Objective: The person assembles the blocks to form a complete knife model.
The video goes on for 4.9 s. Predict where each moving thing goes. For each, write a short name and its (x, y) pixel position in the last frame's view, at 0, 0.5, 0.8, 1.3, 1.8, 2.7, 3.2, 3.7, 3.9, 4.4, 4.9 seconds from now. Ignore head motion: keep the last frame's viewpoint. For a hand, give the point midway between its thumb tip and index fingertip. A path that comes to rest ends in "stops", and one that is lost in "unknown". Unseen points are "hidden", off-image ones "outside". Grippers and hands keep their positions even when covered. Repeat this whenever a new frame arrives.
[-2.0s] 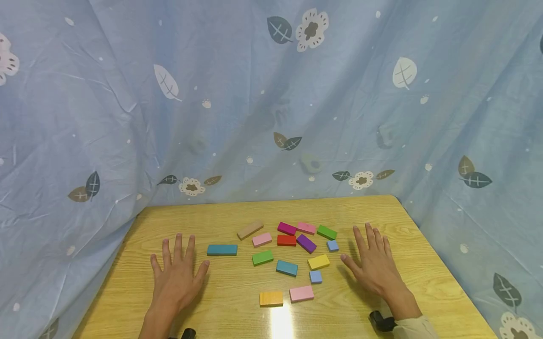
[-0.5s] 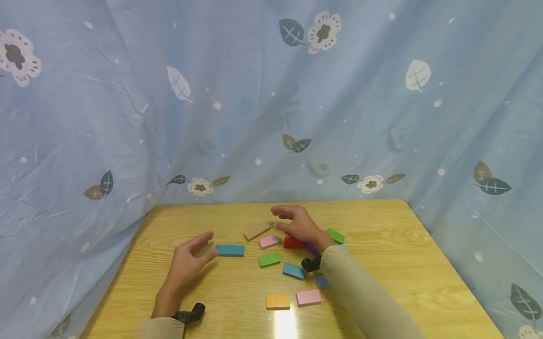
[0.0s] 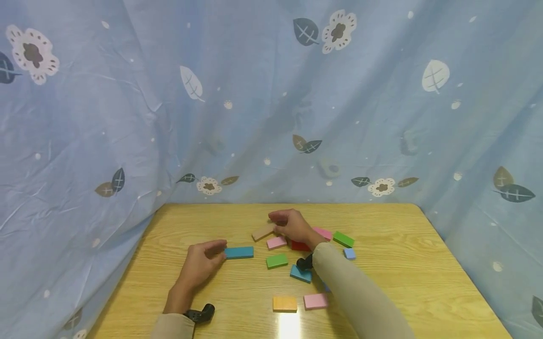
long plain wooden block: (264, 233) (268, 228) (270, 232) (267, 250) (271, 242) (282, 253) (274, 253) stops
right hand: (273, 223) (278, 224) (281, 232) (278, 249) (281, 242) (292, 254) (283, 253) stops

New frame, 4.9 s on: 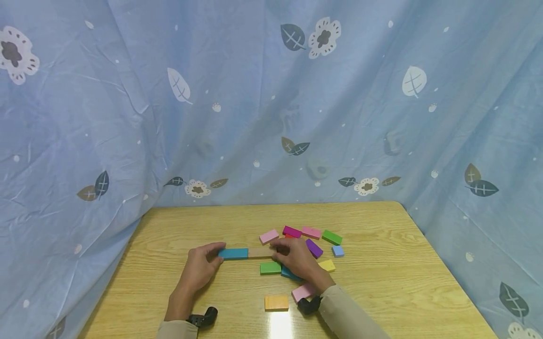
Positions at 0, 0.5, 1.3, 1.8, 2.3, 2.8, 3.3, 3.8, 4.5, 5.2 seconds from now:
light pink block: (269, 236) (269, 236) (268, 238) (269, 239) (285, 240) (290, 248) (295, 250) (289, 252) stops
right hand: (271, 254) (278, 247) (275, 232) (274, 235) (290, 239) (298, 247) (302, 250) (296, 252) stops

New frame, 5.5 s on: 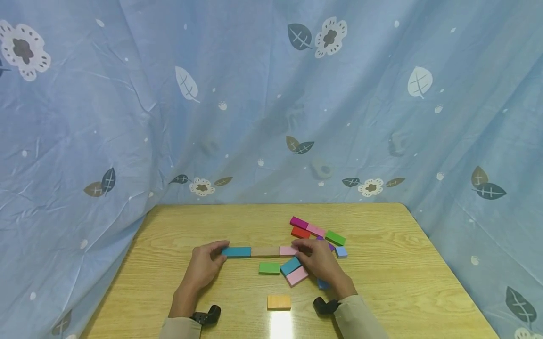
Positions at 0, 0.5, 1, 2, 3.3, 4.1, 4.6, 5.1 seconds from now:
red block: (300, 233) (300, 233) (301, 233) (311, 248) (308, 251) stops
purple block: (327, 244) (327, 244) (327, 244) (327, 244) (327, 244) (327, 244) (341, 240) (340, 240)
right hand: (295, 251) (309, 244) (311, 236) (319, 247) (316, 252) (341, 243) (351, 241) (348, 240)

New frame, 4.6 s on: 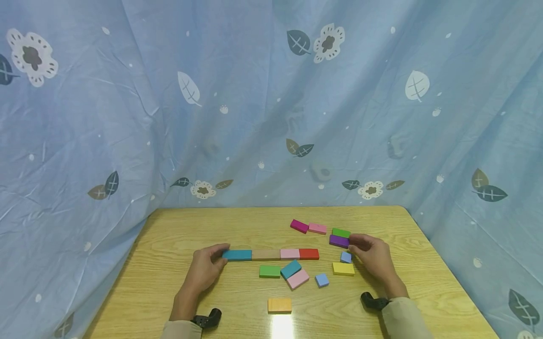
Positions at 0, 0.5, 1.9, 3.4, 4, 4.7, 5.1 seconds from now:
purple block: (339, 241) (339, 241) (329, 254) stops
light pink block: (298, 279) (298, 279) (298, 279) (298, 279) (298, 279) (295, 285) (295, 290)
right hand: (352, 243) (349, 242) (337, 254) (335, 254) (313, 257) (301, 280) (300, 277)

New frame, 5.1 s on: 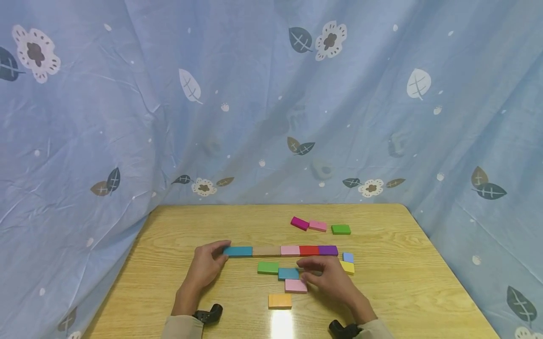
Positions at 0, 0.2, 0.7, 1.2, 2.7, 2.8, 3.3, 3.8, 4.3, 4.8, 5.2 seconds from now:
short teal block: (288, 273) (289, 274) (293, 272) (296, 265) (296, 262) stops
right hand: (300, 274) (296, 273) (300, 272) (303, 268) (302, 264) (302, 264) (301, 263) (299, 263) (292, 263) (277, 269) (275, 272)

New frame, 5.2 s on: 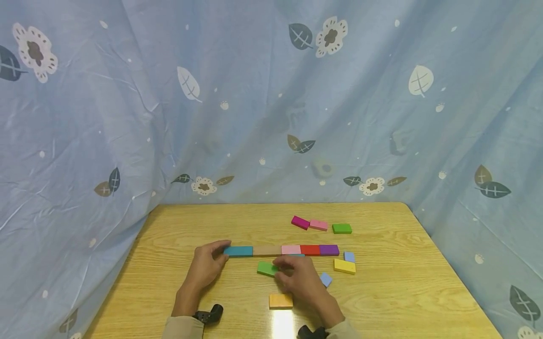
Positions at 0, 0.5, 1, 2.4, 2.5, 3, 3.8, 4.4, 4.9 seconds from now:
green block: (267, 269) (267, 269) (273, 262) stops
light pink block: (296, 285) (296, 285) (296, 285) (296, 285) (296, 285) (296, 285) (296, 285) (293, 280) (279, 274)
right hand: (275, 271) (273, 272) (278, 262) (279, 262) (280, 261) (305, 272) (309, 283) (301, 281) (286, 276)

